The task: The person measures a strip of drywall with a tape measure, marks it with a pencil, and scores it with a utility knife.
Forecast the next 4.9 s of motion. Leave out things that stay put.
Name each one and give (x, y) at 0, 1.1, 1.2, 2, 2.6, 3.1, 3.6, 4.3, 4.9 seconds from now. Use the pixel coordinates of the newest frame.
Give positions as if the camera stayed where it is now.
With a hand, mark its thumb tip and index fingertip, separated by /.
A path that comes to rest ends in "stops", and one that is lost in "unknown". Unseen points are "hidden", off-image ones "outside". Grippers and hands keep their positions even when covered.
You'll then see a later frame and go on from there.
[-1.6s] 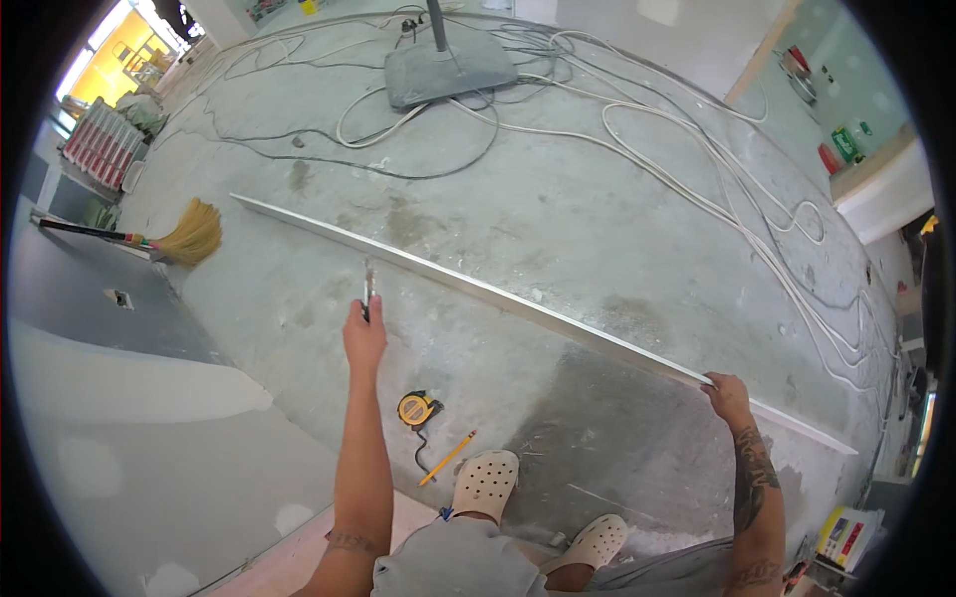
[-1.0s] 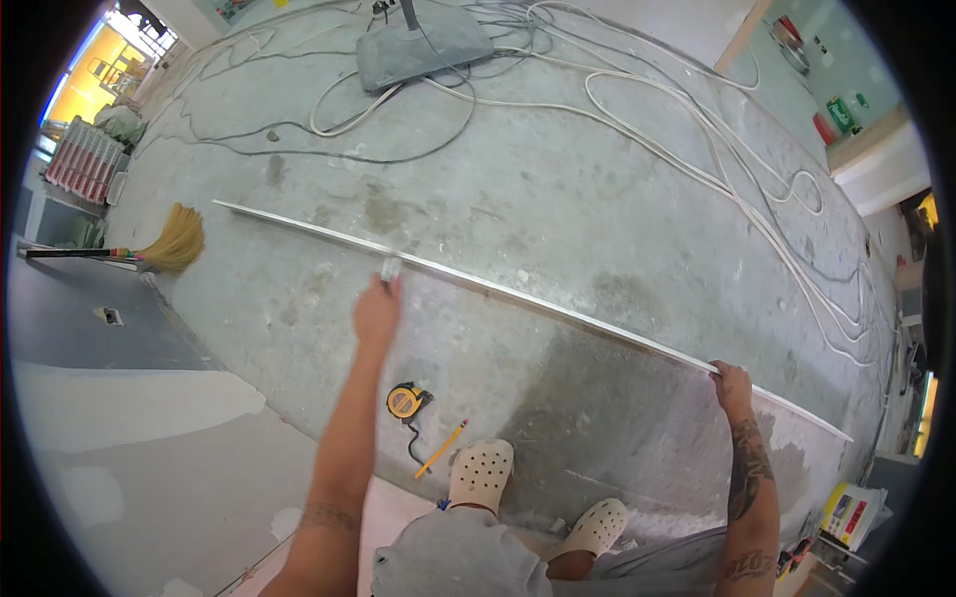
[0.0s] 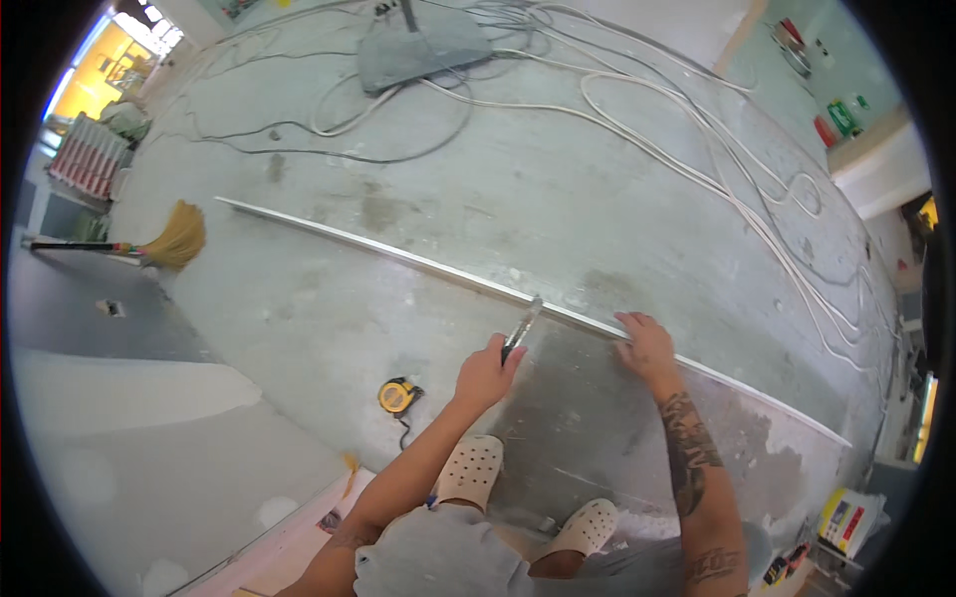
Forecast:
long white drywall strip: (530, 303) (597, 331) (589, 330) (588, 332) (589, 336) (590, 333) (631, 332) stops
utility knife: (518, 333) (301, 231) (297, 229) (346, 255) (454, 294) (451, 289) (340, 237) (349, 255) (561, 334)
left hand: (524, 348)/(504, 350) (310, 232)/(302, 251) (306, 231)/(297, 250) (361, 262)/(346, 276) (479, 316)/(460, 320) (453, 306)/(446, 315) (344, 239)/(335, 259) (354, 258)/(345, 276) (547, 350)/(540, 338)
right hand: (625, 338)/(625, 314) (737, 398)/(736, 389) (735, 395)/(734, 387) (735, 396)/(731, 389) (734, 396)/(730, 389) (623, 349)/(622, 325) (685, 359)/(686, 346) stops

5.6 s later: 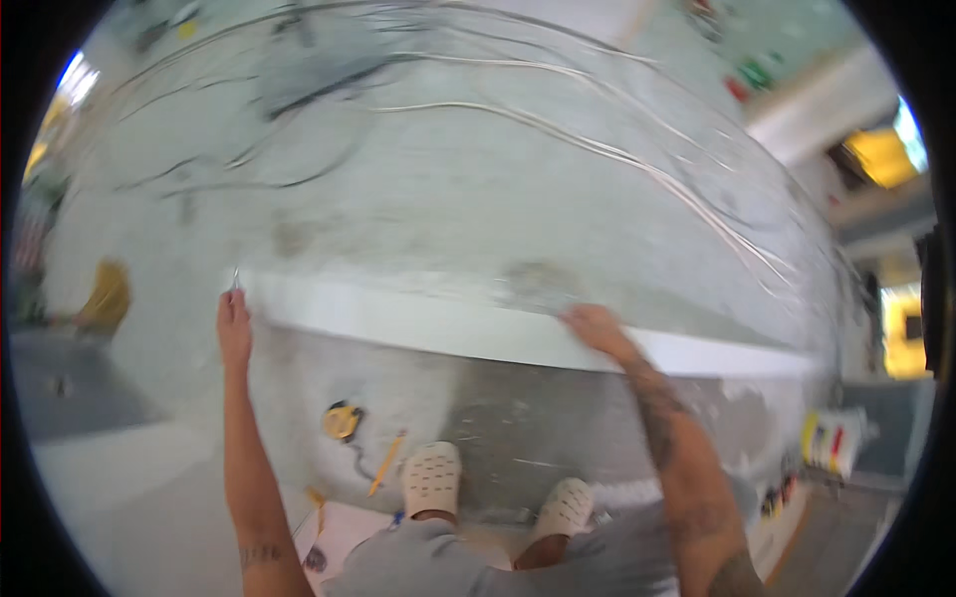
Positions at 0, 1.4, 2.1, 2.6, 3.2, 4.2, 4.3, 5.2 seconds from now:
long white drywall strip: (535, 337) (817, 405) stops
utility knife: (235, 288) (341, 368) (341, 368) hidden hidden hidden hidden hidden
yellow and black tape measure: hidden (335, 416) (331, 412) (483, 438) (860, 390) (890, 376) (885, 374) (821, 370)
yellow pencil: (387, 463) (387, 463) hidden hidden (814, 307) (843, 267) (837, 258) (794, 256)
left hand: (226, 296)/(221, 294) (345, 404)/(335, 400) (343, 419)/(320, 395) unknown
right hand: (550, 312)/(555, 314) (411, 396)/(412, 392) (475, 377)/(458, 356) (810, 367)/(806, 363) (819, 378)/(837, 335) (844, 351)/(877, 308) (837, 354)/(870, 310) (787, 352)/(787, 322)

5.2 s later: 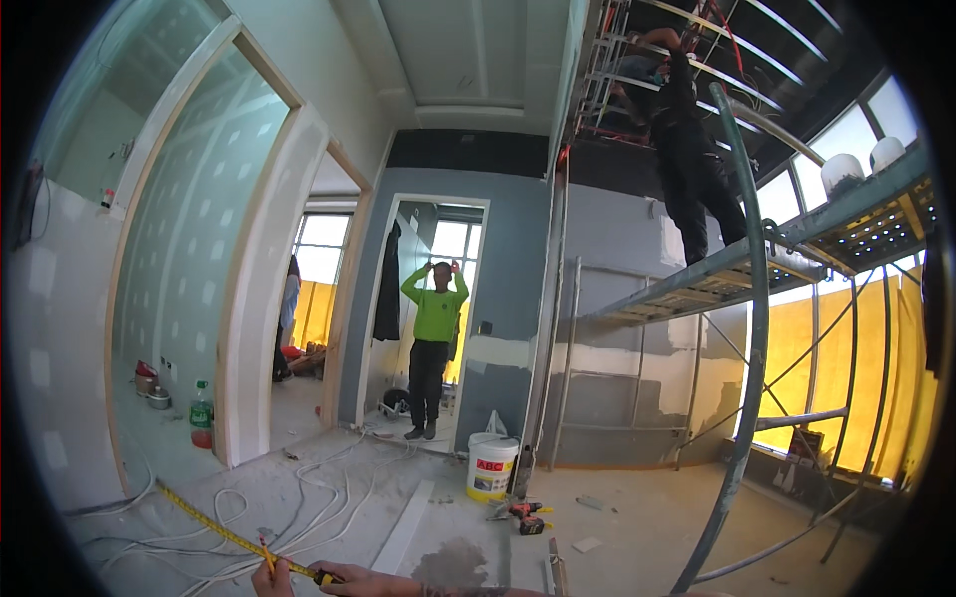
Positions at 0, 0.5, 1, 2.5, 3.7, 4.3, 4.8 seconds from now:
yellow and black tape measure: (326, 578) outside outside outside outside (283, 590) (269, 583)
yellow pencil: (269, 558) (314, 552) (357, 579) (351, 579) (294, 564) hidden hidden
left hand: (278, 561)/(281, 570) (325, 561)/(318, 558) (371, 588)/(365, 582) (359, 585)/(355, 581) (310, 564)/(314, 570) (243, 543)/(258, 551) (225, 534)/(242, 544)
right hand: (323, 587)/(311, 576) (364, 589)/(348, 580) (419, 584)/(401, 577) (414, 595)/outside (329, 596)/(318, 568) outside/(355, 596) outside

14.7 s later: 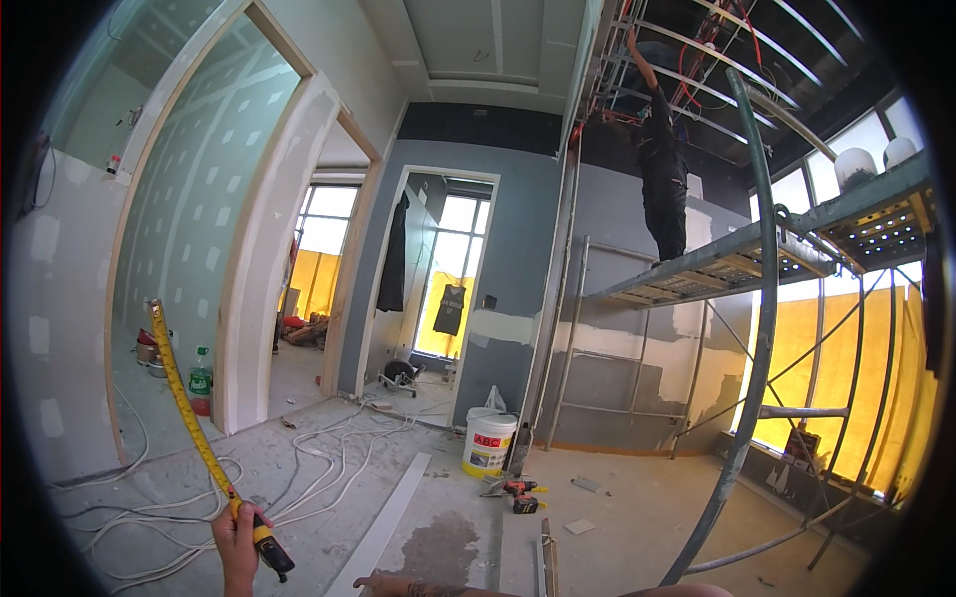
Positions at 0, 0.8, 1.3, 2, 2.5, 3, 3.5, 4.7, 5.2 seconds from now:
yellow and black tape measure: (273, 552) (273, 551) (273, 550) (277, 551) (285, 558) (313, 557) (324, 575) stops
yellow pencil: hidden hidden hidden hidden (252, 515) (289, 524) (311, 544) stops
right hand: outside/(356, 585) outside/(357, 584) outside/(356, 584) outside/(358, 585) (306, 536)/(287, 519) (306, 564)/(298, 525) (334, 581)/(320, 549) (348, 593)/(339, 584) (349, 594)/(340, 584)

